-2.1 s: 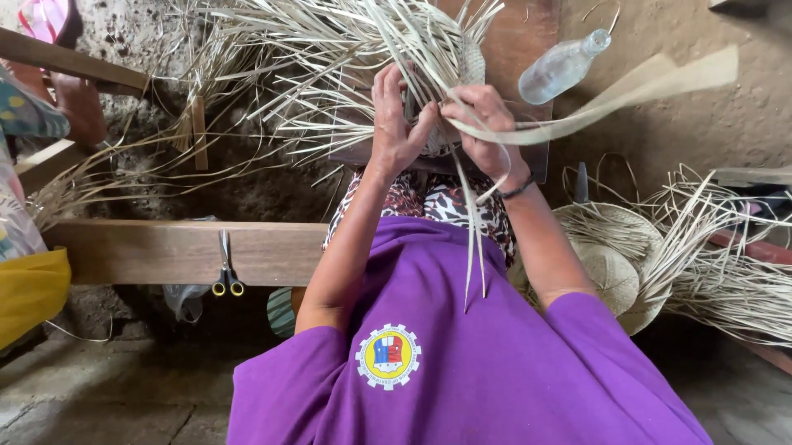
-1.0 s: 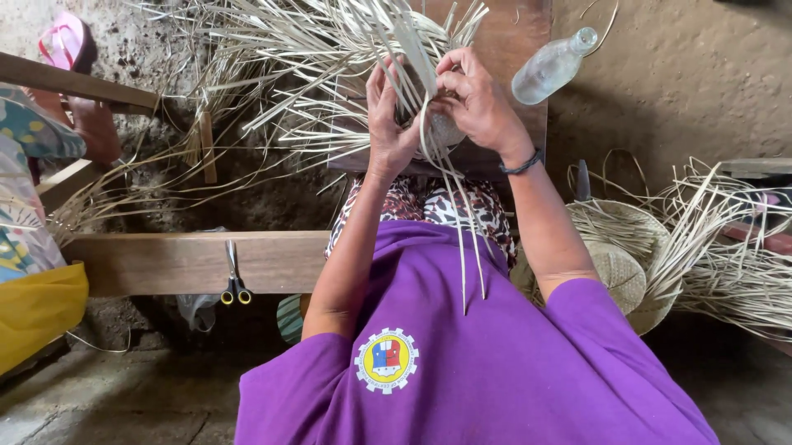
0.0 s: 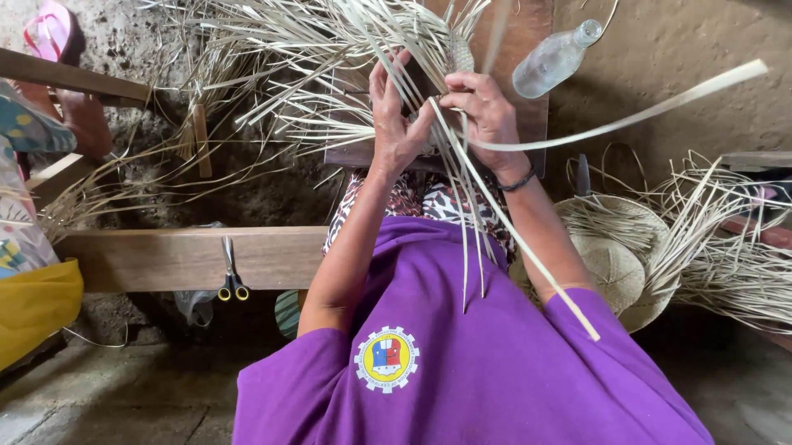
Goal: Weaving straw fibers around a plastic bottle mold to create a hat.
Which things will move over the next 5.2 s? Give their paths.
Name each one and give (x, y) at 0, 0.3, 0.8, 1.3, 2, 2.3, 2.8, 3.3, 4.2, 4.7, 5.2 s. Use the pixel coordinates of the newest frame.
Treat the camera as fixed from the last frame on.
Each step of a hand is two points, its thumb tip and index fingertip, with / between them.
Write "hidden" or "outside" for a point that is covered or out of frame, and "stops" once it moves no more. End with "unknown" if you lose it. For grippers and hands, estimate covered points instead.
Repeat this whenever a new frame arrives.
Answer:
left hand: (428, 104)/(407, 53) (432, 96)/(416, 58) (442, 102)/(428, 85) (433, 101)/(408, 55) (445, 92)/(435, 91) (439, 92)/(434, 77) (447, 87)/(442, 81) (441, 73)/(426, 61) (423, 109)/(392, 122) (423, 104)/(388, 124) (424, 101)/(389, 121)
right hand: (450, 99)/(441, 101) (455, 106)/(443, 105) (431, 87)/(432, 82) (453, 104)/(446, 105) (452, 80)/(446, 74) (448, 91)/(447, 94) (438, 77)/(441, 69) (447, 139)/(435, 141) (444, 86)/(454, 88) (456, 65)/(456, 75) (453, 74)/(455, 70)

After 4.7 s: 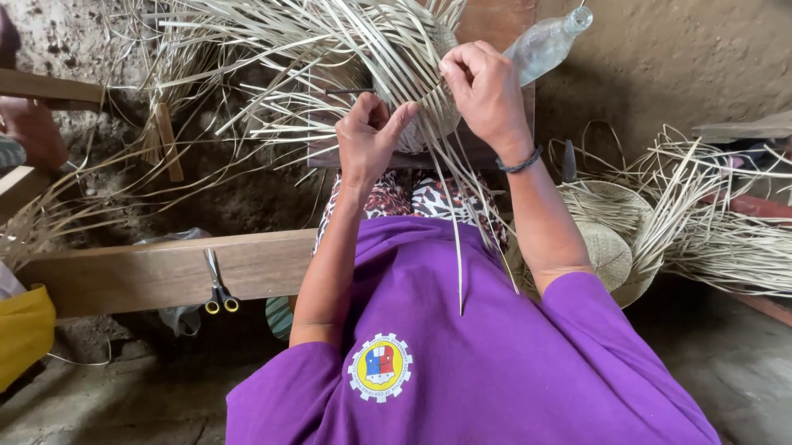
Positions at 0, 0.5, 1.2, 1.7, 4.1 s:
partly woven straw hat: (411, 74) (420, 69) (409, 74) (415, 97) (438, 107)
bundle of straw strips: (662, 216) (662, 216) (662, 216) (662, 216) (639, 306)
left hand: (413, 105)/(376, 128) (414, 102)/(378, 125) (411, 104)/(374, 128) (407, 105)/(375, 127) (583, 262)/(597, 249)
right hand: (446, 61)/(446, 72) (443, 71)/(445, 66) (433, 83)/(441, 66) (397, 158)/(460, 76) (691, 251)/(683, 258)

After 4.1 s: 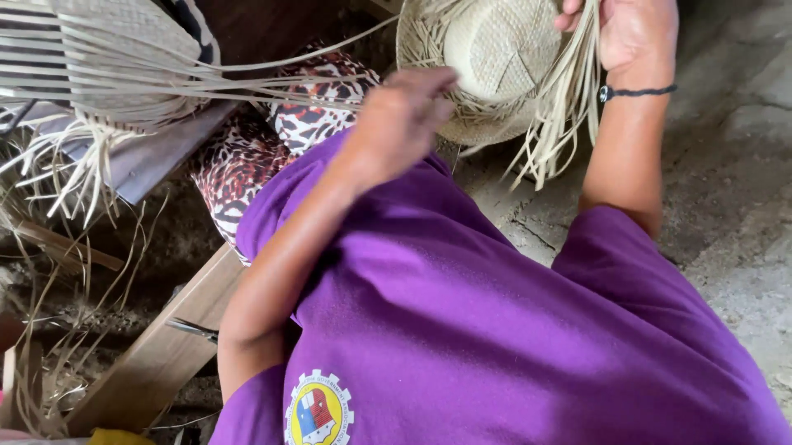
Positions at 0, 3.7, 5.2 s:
bundle of straw strips: (574, 77) outside outside
left hand: (447, 106)/(456, 75) (17, 255)/(16, 269) (176, 238)/(177, 243)
right hand: outside (584, 36)/(591, 29) (179, 128)/(192, 127)

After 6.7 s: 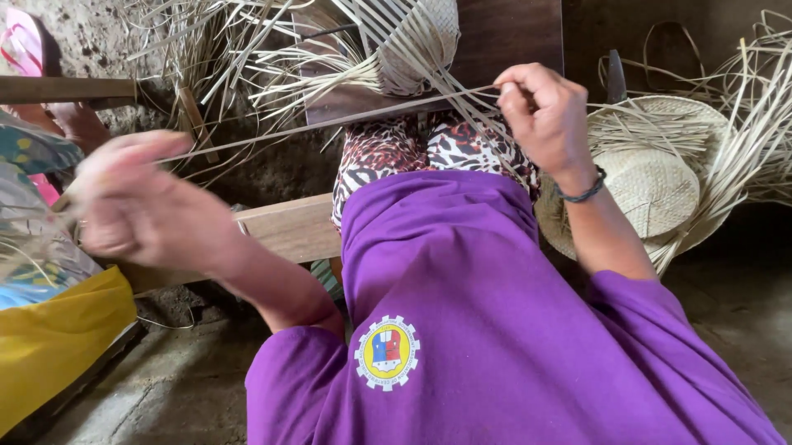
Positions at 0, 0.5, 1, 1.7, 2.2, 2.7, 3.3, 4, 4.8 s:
partly woven straw hat: (412, 40) (412, 40) (412, 40) (412, 40) (412, 40) (412, 40) (408, 30) (407, 27) (403, 23)
single long straw strip: (334, 122) (322, 91) (403, 120) (389, 25) (389, 12) outside outside outside outside
left hand: (103, 177)/(142, 162) outside/(55, 219) (375, 152)/(363, 178) (348, 70)/(363, 57) (379, 48)/(384, 41) outside outside outside outside
right hand: (509, 81)/(500, 84) (562, 73)/(556, 89) (429, 91)/(426, 108) outside outside unknown

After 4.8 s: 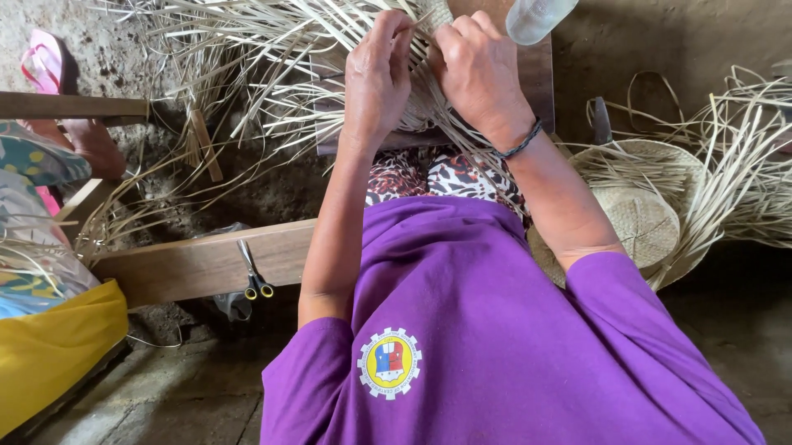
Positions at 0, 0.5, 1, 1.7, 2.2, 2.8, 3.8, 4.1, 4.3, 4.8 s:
single long straw strip: (421, 35) (429, 48) (434, 46) stops
left hand: (404, 38)/(410, 32) (417, 53)/(411, 76) (418, 50)/(414, 73) (420, 48)/(415, 71) (421, 47)/(417, 72) (420, 50)/(420, 69) (424, 43)/(422, 67) stops

